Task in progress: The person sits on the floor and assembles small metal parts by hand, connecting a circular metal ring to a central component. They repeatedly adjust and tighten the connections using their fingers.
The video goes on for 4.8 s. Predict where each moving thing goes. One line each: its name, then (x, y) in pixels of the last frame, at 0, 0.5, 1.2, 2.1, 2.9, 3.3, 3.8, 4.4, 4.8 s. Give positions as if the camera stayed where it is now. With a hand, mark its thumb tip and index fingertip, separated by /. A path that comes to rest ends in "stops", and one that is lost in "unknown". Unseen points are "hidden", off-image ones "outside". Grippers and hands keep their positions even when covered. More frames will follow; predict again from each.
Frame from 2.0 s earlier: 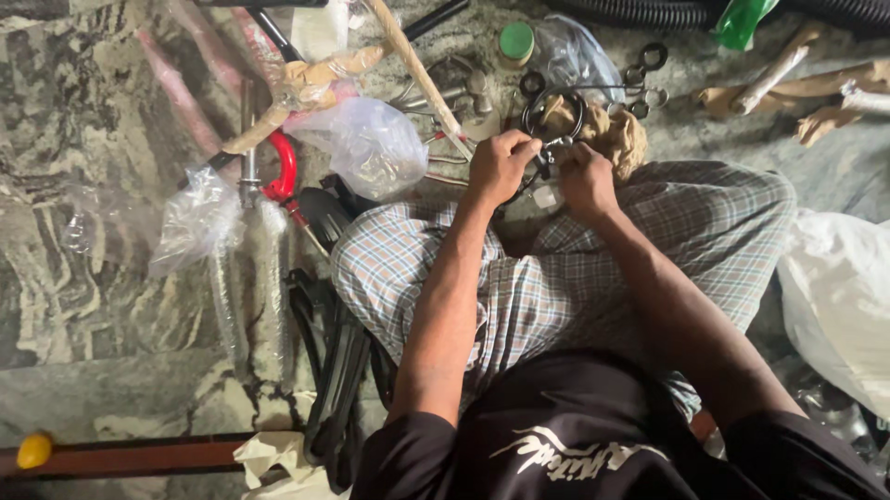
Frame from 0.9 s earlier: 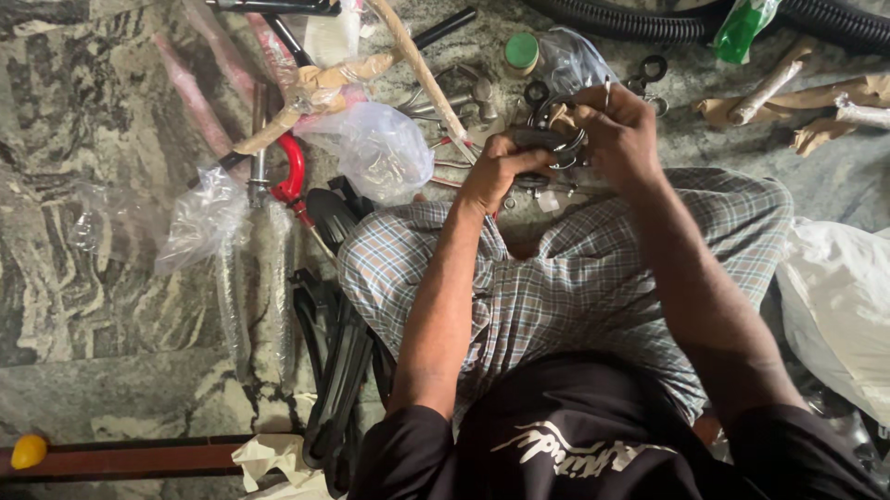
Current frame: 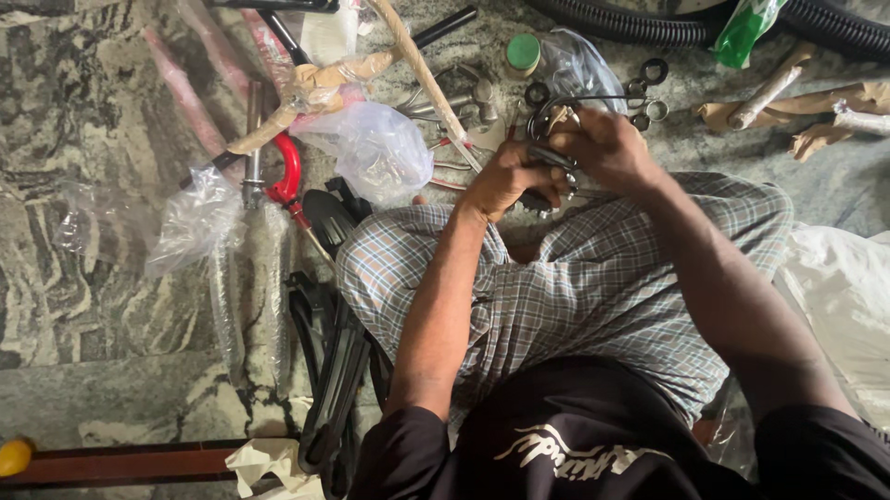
left hand: (559, 175)/(563, 173) (549, 164)/(568, 178) (544, 137)/(570, 150) (536, 135)/(565, 145) (575, 170)/(564, 166) (574, 179)/(579, 161) (576, 184)/(572, 162) (576, 169)/(558, 157) (573, 172)/(568, 155)
right hand: (562, 138)/(567, 146) (570, 147)/(563, 146) (569, 131)/(570, 137) (585, 155)/(566, 130) (600, 153)/(586, 127) (586, 162)/(572, 137) (598, 164)/(565, 141) (604, 163)/(578, 130) (589, 169)/(569, 138)

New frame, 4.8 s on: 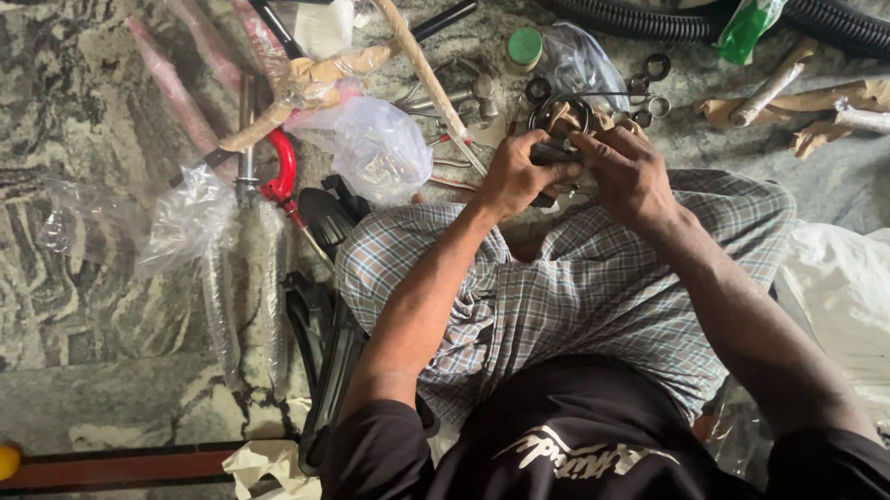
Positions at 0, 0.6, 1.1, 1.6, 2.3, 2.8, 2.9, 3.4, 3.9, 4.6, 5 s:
black brake caliper with coiled cable: (558, 143) (559, 147) (560, 143) (555, 143) (560, 149) (559, 152) (560, 150) (554, 158) (559, 166) stops
black U-shaped brake caliper with long bolt: hidden hidden hidden hidden hidden hidden hidden hidden (535, 130) (577, 110) (587, 112)
left hand: (576, 169)/(570, 152) (566, 172)/(546, 157) (576, 162)/(559, 148) (573, 159)/(545, 143) (584, 189)/(563, 168) (577, 185)/(554, 157) (578, 186)/(555, 158) (536, 119)/(535, 143) (521, 108)/(516, 119) (542, 133)/(526, 111) (520, 132)/(525, 110)
right hand: (593, 165)/(574, 134) (575, 171)/(576, 153) (605, 145)/(597, 120) (586, 152)/(576, 119) (591, 172)/(576, 147) (572, 185)/(563, 150) (571, 186)/(559, 153) (608, 137)/(597, 135) (550, 144)/(553, 150) (590, 103)/(582, 117) (556, 114)/(554, 115)

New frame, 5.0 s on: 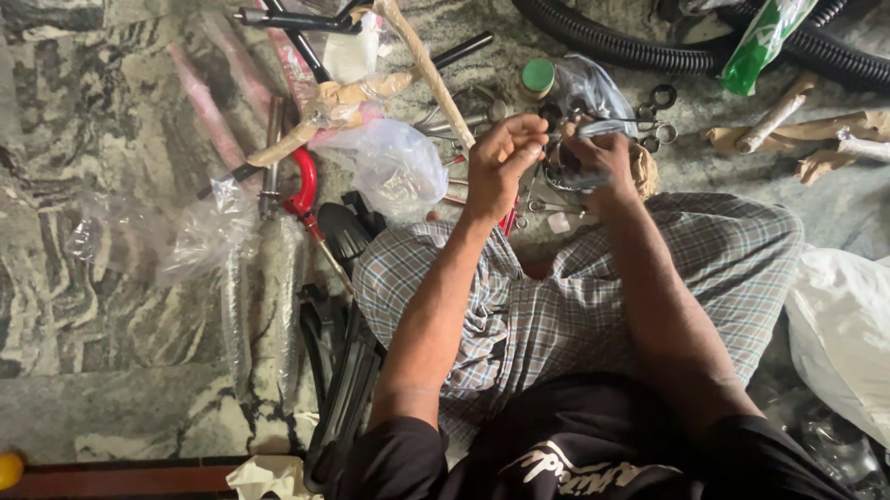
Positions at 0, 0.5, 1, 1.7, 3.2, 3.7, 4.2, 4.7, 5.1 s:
black U-shaped brake caliper with long bolt: (595, 125) (554, 142) (559, 120) (562, 147) (549, 137) (551, 140) (550, 156) (545, 159) (542, 166)
small silver spanner: hidden hidden hidden hidden (584, 195) (577, 171) hidden hidden hidden
left hand: (531, 142)/(536, 122) (546, 170)/(548, 157) (549, 160)/(550, 101) (578, 183)/(573, 119) (548, 181)/(541, 107) (553, 171)/(551, 109) (530, 143)/(556, 123) (521, 129)/(553, 120) (538, 136)/(567, 109)
right hand: (565, 127)/(564, 128) (548, 154)/(551, 125) (594, 120)/(587, 94) (602, 160)/(580, 155) (553, 161)/(558, 153) (581, 184)/(584, 178) (569, 172)/(568, 160) (573, 174)/(569, 154) (559, 180)/(556, 162)

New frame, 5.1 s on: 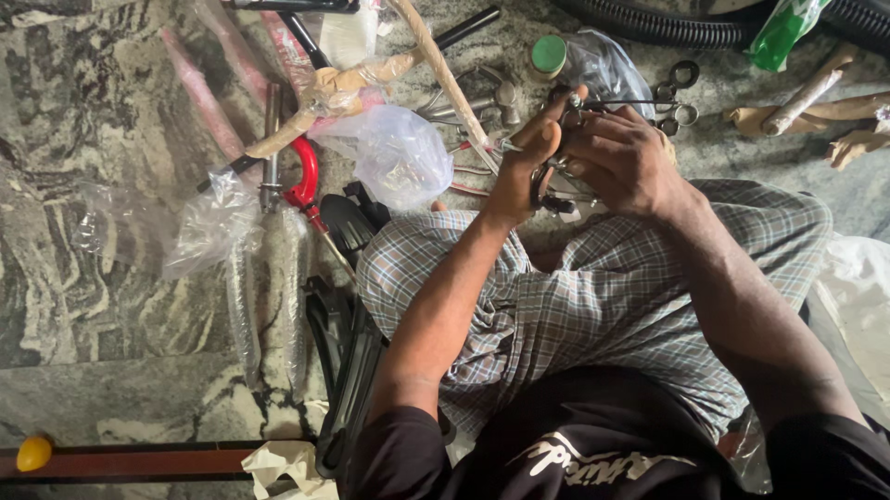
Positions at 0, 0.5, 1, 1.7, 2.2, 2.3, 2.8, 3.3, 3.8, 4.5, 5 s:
black U-shaped brake caliper with long bolt: (551, 156) (545, 162) (546, 162) (538, 149) (539, 150) (544, 149) (557, 149) (567, 162) (571, 155) (552, 179) (550, 190)
left hand: (546, 125)/(579, 93) (555, 146)/(576, 120) (553, 148)/(571, 129) (533, 124)/(539, 106) (532, 125)/(537, 109) (541, 128)/(538, 110) (584, 154)/(561, 104) (612, 208)/(555, 102) (615, 197)/(560, 100) (559, 148)/(589, 139) (566, 166)/(590, 155)
right hand: (569, 170)/(566, 152) (568, 176)/(568, 161) (563, 176)/(568, 166) (572, 177)/(572, 154) (560, 173)/(559, 146) (565, 172)/(561, 147) (581, 175)/(581, 149) (589, 195)/(587, 164) (600, 182)/(583, 162) (576, 201)/(576, 184) (568, 201)/(568, 189)

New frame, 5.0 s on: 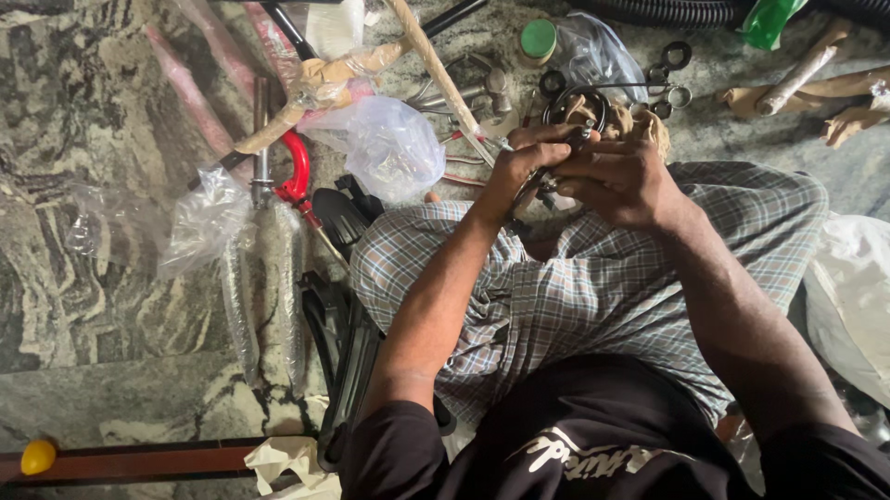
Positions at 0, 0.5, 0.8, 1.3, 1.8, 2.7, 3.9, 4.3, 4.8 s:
black brake caliper with coiled cable: (581, 114) (581, 114) (581, 114) (581, 114) (581, 114) (581, 114) (581, 114) (583, 132) (587, 134)
black U-shaped brake caliper with long bolt: (542, 178) (530, 176) (498, 156) (489, 163) (499, 162) (503, 135) (766, 54) (721, 64) (721, 64)
small silver spanner: hidden hidden (626, 107) (550, 193) (552, 189) hidden hidden hidden hidden
left hand: (558, 152)/(584, 139) (545, 143)/(571, 130) (493, 120)/(536, 101) (475, 119)/(521, 98) (496, 119)/(534, 98) (472, 91)/(505, 82) (494, 95)/(492, 88) (539, 121)/(533, 114) (530, 108)/(520, 132)
right hand: (561, 188)/(561, 176) (547, 182)/(554, 170) (620, 125)/(616, 117) (552, 184)/(539, 148) (557, 183)/(541, 147) (568, 152)/(552, 146) (731, 70)/(749, 78) (569, 168)/(568, 147) (578, 154)/(577, 125)

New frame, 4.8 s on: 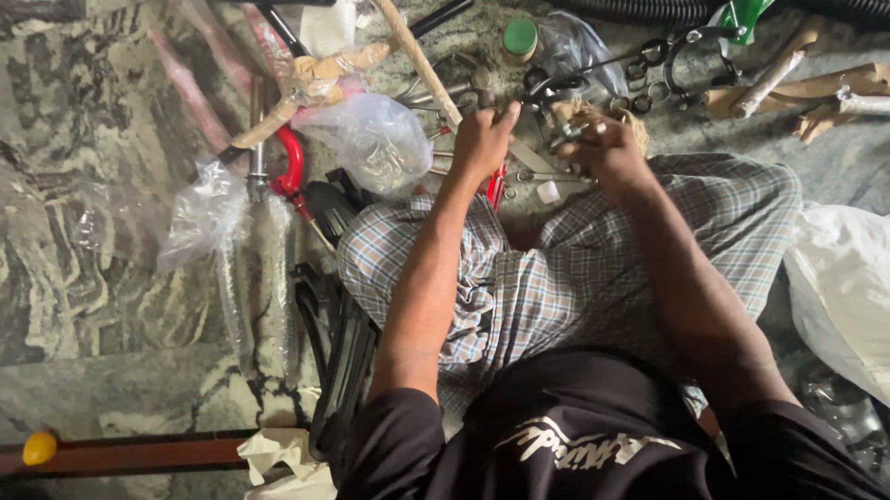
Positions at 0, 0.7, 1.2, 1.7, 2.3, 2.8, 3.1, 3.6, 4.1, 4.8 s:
black brake caliper with coiled cable: (559, 118) (522, 124) (541, 121) (548, 124) (557, 130) stops
small silver spanner: hidden (576, 158) (551, 157) (552, 152) (560, 163) (576, 160) (574, 145) (553, 148) (548, 153) (590, 134)
left hand: (518, 108)/(510, 132) (502, 108)/(514, 96) (529, 132)/(526, 96) (534, 151)/(532, 110) (544, 168)/(543, 123) (536, 160)/(550, 138) (536, 162)/(545, 135) (539, 163)/(535, 138) (544, 164)/(537, 141) (551, 155)/(541, 146)
right hand: (565, 151)/(563, 123) (558, 147)/(554, 143) (561, 158)/(554, 158) (548, 156)/(545, 168) (560, 175)/(561, 186) (588, 166)/(582, 161) (587, 162)/(582, 147) (553, 150)/(559, 149) (557, 161)/(555, 147) (574, 142)/(575, 133)

